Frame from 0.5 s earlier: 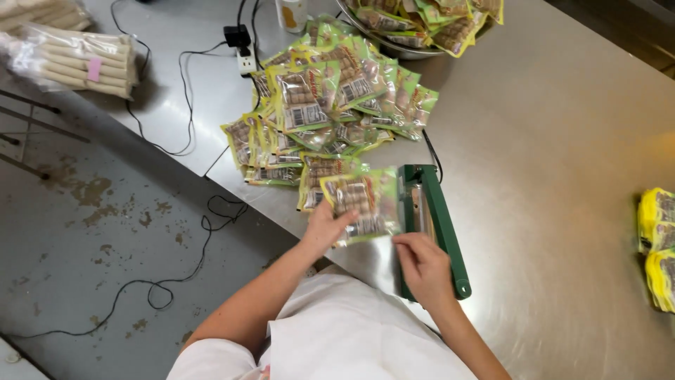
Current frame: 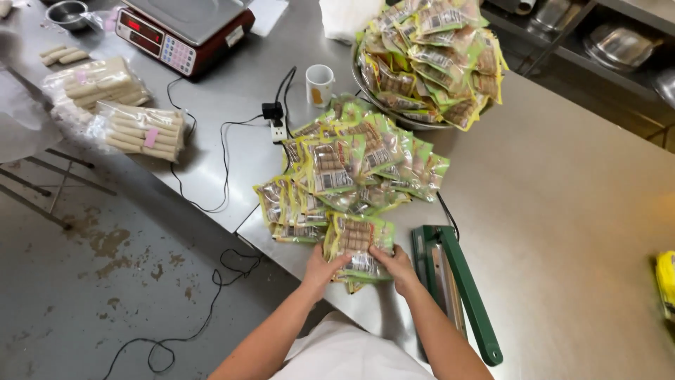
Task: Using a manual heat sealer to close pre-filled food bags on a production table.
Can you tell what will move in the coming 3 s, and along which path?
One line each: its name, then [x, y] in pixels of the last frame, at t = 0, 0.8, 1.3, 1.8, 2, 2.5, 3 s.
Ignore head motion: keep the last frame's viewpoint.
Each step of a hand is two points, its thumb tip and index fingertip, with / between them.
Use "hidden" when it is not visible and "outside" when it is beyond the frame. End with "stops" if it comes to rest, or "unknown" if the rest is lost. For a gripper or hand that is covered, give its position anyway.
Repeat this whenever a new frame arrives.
bunch of green-and-yellow sausage bags: [356, 247] [393, 103] [378, 114] [375, 122] [376, 117] [389, 132] [422, 145]
left hand: [356, 259]/[334, 252] [382, 116]/[375, 118] [387, 123]/[381, 90] [341, 114]/[346, 101] [351, 114]/[359, 99] [359, 119]/[357, 103] [423, 167]/[430, 139]
right hand: [363, 243]/[387, 247] [409, 123]/[414, 125] [390, 132]/[402, 117] [371, 153]/[376, 132] [372, 141]/[375, 127] [383, 139]/[391, 127] outside

